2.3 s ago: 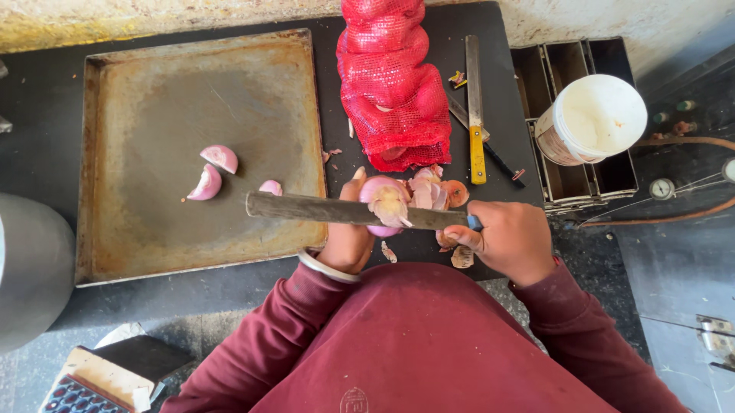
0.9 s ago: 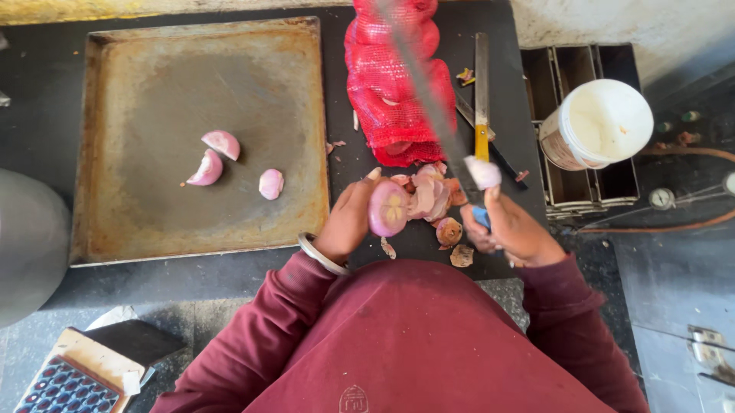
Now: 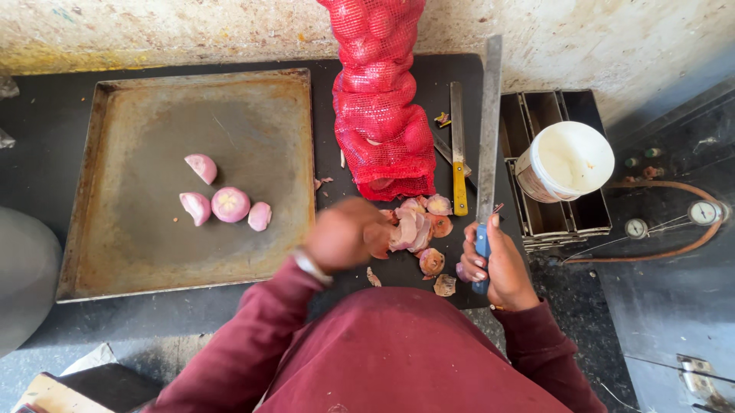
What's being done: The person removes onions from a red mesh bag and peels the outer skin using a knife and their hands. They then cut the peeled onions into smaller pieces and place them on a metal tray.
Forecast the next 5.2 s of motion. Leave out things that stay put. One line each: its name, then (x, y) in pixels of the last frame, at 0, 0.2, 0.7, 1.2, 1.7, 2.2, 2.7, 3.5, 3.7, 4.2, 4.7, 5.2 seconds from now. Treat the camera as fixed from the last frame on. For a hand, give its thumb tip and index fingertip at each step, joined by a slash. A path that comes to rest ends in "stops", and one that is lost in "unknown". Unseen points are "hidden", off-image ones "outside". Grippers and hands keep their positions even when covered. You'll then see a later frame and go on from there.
long knife with blue handle: (487, 172) (480, 173) (487, 181) (459, 236) (321, 219) (315, 222) (317, 212) (327, 212) (324, 207) (356, 163) (409, 151) (353, 212)
small red onion: hidden hidden (413, 171) (369, 205) (374, 198) (382, 198) (384, 197) (371, 201) (380, 202) (396, 223) (385, 204) (375, 207)
red mesh bag of onions: (379, 89) (379, 83) (376, 70) (370, 86) stops
left hand: (378, 235)/(382, 229) (405, 179)/(414, 166) (416, 178)/(406, 153) (359, 176)/(385, 192) (350, 166)/(390, 205) (357, 175)/(398, 203) (365, 195)/(381, 183) (350, 181)/(383, 211) (357, 186)/(386, 206) (386, 196)/(411, 224) (384, 209)/(400, 179) (368, 207)/(388, 184)
right hand: (498, 214)/(471, 241) (494, 223)/(466, 247) (501, 234)/(471, 257) (470, 245)/(460, 263) (401, 240)/(422, 233) (396, 239)/(430, 239) (393, 233)/(427, 220) (397, 239)/(425, 225) (401, 232)/(434, 226) (445, 205)/(455, 228) (463, 221)/(466, 256) (430, 249)/(431, 263)

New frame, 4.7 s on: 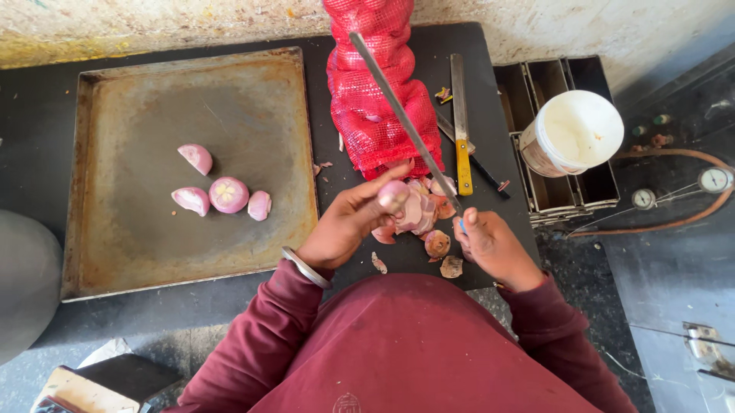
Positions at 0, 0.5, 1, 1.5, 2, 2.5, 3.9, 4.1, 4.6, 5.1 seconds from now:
long knife with blue handle: (416, 140) (359, 205) (343, 227) (339, 219) (339, 198) (454, 134) (474, 179) (485, 186) (489, 184) (474, 184)
small red onion: (393, 196) (384, 200) (378, 201) (376, 200) (371, 193) (374, 211) (261, 185) stops
red mesh bag of onions: (376, 71) (376, 71) (376, 71) (376, 71) (376, 71) (376, 71) (381, 53) (370, 55) (383, 50) (382, 53)
left hand: (392, 201)/(407, 170) (375, 201)/(395, 176) (371, 189)/(392, 202) (355, 179)/(391, 196) (349, 180)/(382, 196) (352, 182)/(383, 207) (408, 161)/(423, 117) (419, 127)/(427, 111) (412, 147)/(434, 135) (425, 137)/(410, 128)
right hand: (473, 211)/(477, 246) (440, 241)/(441, 254) (415, 246)/(439, 246) (412, 243)/(436, 243) (406, 225)/(438, 226) (476, 192)/(468, 241) (483, 216)/(472, 239) (490, 218)/(479, 242) (494, 221)/(480, 244) (484, 221)/(473, 244)

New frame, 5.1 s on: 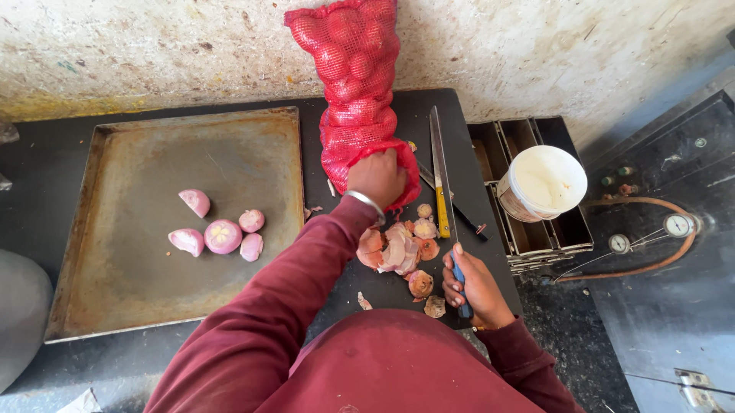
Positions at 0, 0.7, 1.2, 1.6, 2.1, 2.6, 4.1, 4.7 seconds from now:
long knife with blue handle: (448, 212) (454, 215) (463, 216) (429, 181) (330, 255) (322, 252) (308, 203) (313, 213)
large round red onion: (388, 180) (378, 180) (370, 183) (327, 218) (339, 226) (345, 223) (376, 245) (375, 245)
red mesh bag of onions: (358, 99) (358, 97) (338, 132) stops
left hand: (402, 171)/(389, 163) (382, 188)/(373, 176) (378, 199)/(365, 158) (332, 242)/(332, 189) (309, 201)/(356, 208) (317, 203)/(357, 206) (355, 226)/(376, 222) (359, 227)/(377, 224)
right hand: (459, 246)/(451, 269) (461, 244)/(451, 267) (470, 246)/(459, 268) (445, 259)/(435, 277) (398, 285)/(425, 281) (386, 275)/(409, 279) (376, 242)/(396, 252) (381, 249)/(406, 266)

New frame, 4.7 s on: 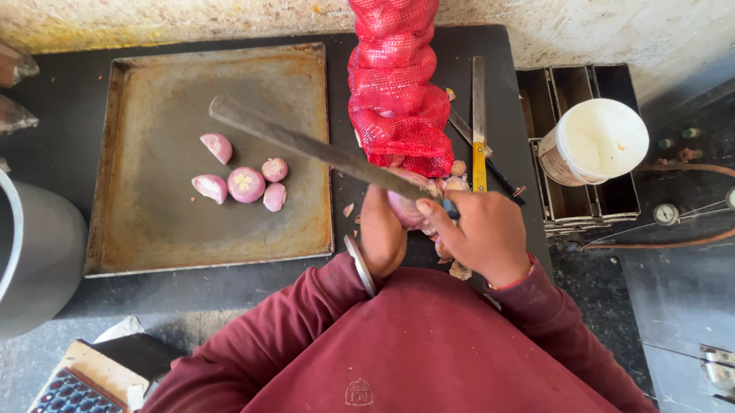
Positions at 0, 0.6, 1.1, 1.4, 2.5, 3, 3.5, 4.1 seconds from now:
long knife with blue handle: (347, 163) (339, 148) (346, 175) (341, 177) (442, 114) (441, 235) (356, 217) (358, 215)
large round red onion: (409, 202) (410, 202) (398, 187) (405, 189) (415, 206) (393, 192) stops
left hand: (393, 181)/(412, 180) (379, 180)/(412, 181) (368, 157)/(417, 184) (370, 164)/(409, 178) (397, 170)/(431, 200) (357, 163)/(413, 161) (370, 165)/(415, 192) (368, 166)/(413, 188)
right hand: (420, 206)/(443, 226) (418, 192)/(440, 217) (421, 220)/(450, 230) (420, 221)/(450, 230) (504, 183)/(498, 232) (447, 220)/(457, 253) (423, 241)/(458, 246) (426, 241)/(462, 248)

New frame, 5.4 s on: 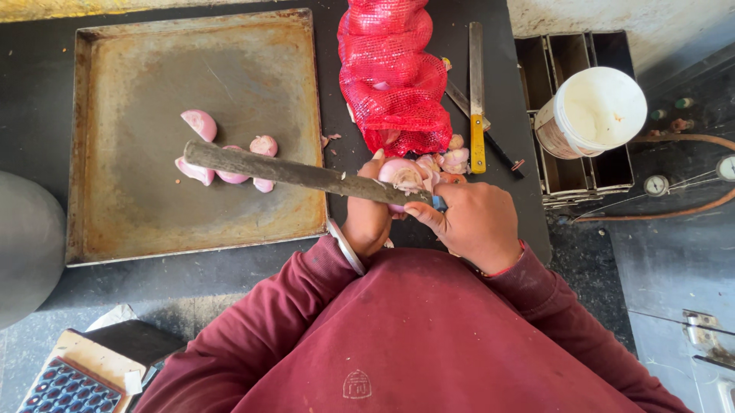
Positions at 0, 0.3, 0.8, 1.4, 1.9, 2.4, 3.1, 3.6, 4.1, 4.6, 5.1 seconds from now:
long knife with blue handle: (331, 181) (355, 172) (376, 127) (335, 189) (377, 131) (426, 95) (467, 135) (483, 142) (490, 153) (478, 170) (346, 163)
large round red onion: (400, 184) (396, 187) (401, 185) (402, 183) (395, 187) (387, 180) (259, 148) (266, 166) stops
small pale onion: hidden hidden hidden hidden hidden hidden hidden hidden hidden (394, 144) (401, 162)
red mesh bag of onions: (387, 55) (387, 55) (387, 55) (387, 55) (387, 55) (387, 55) (387, 55) (385, 2) (388, 2) (384, 18) (384, 18)
left hand: (378, 155)/(412, 173) (368, 154)/(412, 177) (381, 154)/(417, 174) (381, 158)/(412, 173) (372, 160)/(409, 172) (362, 149)/(405, 172) (268, 143)/(264, 127) (381, 104)/(387, 99) (377, 104)/(378, 95) (383, 118)/(403, 143) (380, 134)/(410, 155)
right hand: (409, 210)/(446, 214) (421, 206)/(444, 203) (448, 186)/(455, 221) (411, 213)/(448, 211) (445, 182)/(449, 187) (494, 172)/(495, 216) (468, 177)/(465, 191) (474, 192)/(465, 199) (481, 201)/(470, 204) (463, 210)/(462, 210) (418, 200)/(430, 191)

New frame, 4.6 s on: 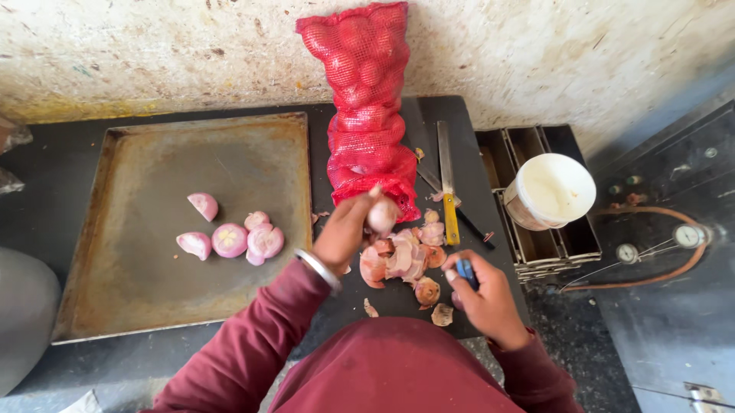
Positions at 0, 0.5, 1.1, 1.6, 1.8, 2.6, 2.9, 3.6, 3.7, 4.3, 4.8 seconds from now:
long knife with blue handle: (458, 235) (339, 233) (355, 239) (428, 186) (411, 195) (340, 245) (338, 246) (363, 243) (351, 232) (446, 182) (418, 170)
small pale onion: (382, 215) (389, 230) (405, 256) (404, 245) (388, 247) (378, 236) (382, 237) (376, 235) (398, 264) (404, 240) (413, 246)
left hand: (372, 194)/(391, 213) (370, 206)/(397, 224) (394, 228)/(408, 248) (399, 242)/(408, 232) (390, 266)/(390, 226) (368, 214)/(393, 238) (376, 223)/(393, 240) (369, 224)/(386, 245) (385, 234)/(399, 250) (400, 245)/(408, 235) (411, 258)/(415, 235)
right hand: (448, 272)/(449, 273) (405, 264)/(417, 256) (417, 263)/(446, 264) (464, 235)/(458, 282) (460, 239)/(455, 283) (406, 265)/(426, 278) (405, 263)/(421, 273) (420, 263)/(435, 258) (416, 256)/(440, 260) (470, 232)/(453, 279) (445, 245)/(424, 273)

